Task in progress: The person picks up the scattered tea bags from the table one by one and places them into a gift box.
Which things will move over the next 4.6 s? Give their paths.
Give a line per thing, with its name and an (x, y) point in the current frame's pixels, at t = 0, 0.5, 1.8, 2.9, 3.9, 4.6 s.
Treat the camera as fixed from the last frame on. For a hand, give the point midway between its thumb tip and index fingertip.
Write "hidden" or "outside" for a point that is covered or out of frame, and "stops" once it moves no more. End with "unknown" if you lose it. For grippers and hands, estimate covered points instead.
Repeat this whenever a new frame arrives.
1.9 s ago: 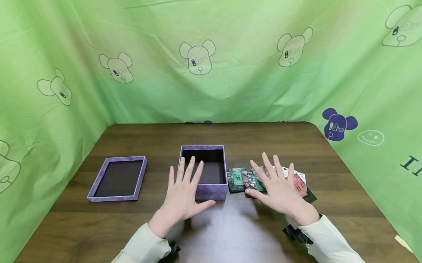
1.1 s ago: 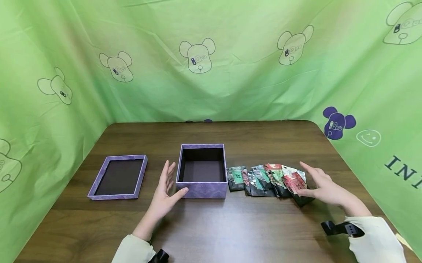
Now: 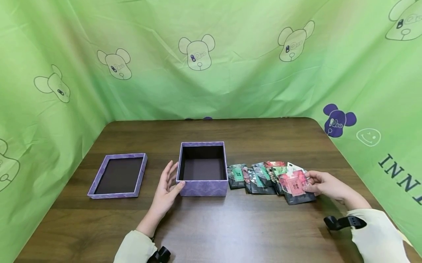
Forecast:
pink floral tea bag: (297, 187) hidden (219, 157) (196, 166) (199, 172) (199, 172)

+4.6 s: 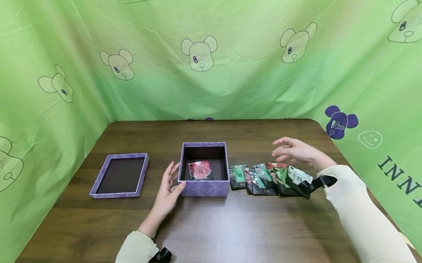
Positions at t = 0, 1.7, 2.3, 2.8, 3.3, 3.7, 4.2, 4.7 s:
white and black tea bag: (299, 180) (301, 179) (294, 174) (289, 165) (275, 154) (254, 149) (227, 148) (205, 155)
right hand: (285, 148) (311, 174) (308, 164) (303, 155) (291, 144) (270, 139) (242, 138) (219, 145)

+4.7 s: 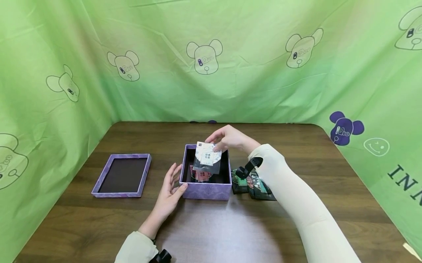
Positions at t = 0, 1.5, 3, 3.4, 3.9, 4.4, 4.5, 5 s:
white and black tea bag: (207, 157) (199, 171) stops
right hand: (222, 147) (215, 155) (287, 167) (295, 176) (299, 182) (299, 183) (300, 183) (302, 179)

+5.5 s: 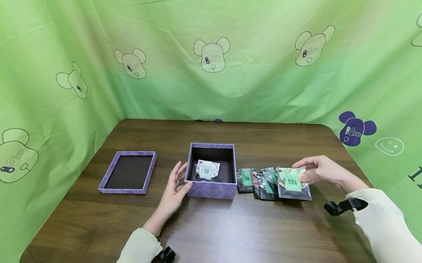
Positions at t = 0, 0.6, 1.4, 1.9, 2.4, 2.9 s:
light green label tea bag: (293, 183) (280, 171) (245, 154) (219, 161) (209, 167) hidden
right hand: (308, 174) (295, 162) (262, 146) (235, 151) (223, 160) unknown

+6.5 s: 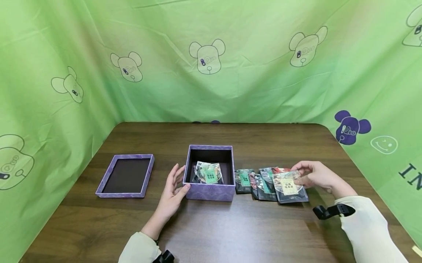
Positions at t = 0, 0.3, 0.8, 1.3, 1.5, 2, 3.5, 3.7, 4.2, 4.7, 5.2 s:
yellow label tea bag: (289, 187) (289, 185) (280, 176) (263, 166) (254, 162) (235, 159) (202, 176) stops
right hand: (303, 179) (303, 176) (296, 168) (280, 158) (272, 154) (255, 150) (220, 157) (223, 155) (237, 152) (262, 154) (286, 156)

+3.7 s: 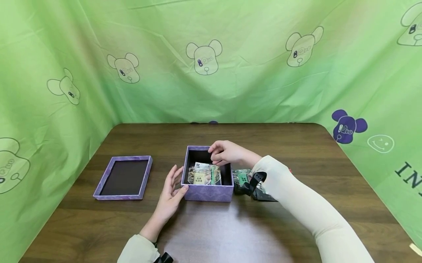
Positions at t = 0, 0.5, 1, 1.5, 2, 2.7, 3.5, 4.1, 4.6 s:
right hand: (221, 155) (235, 153) (260, 154) (284, 156) (301, 163) (299, 171) (300, 174) (307, 173) (304, 169)

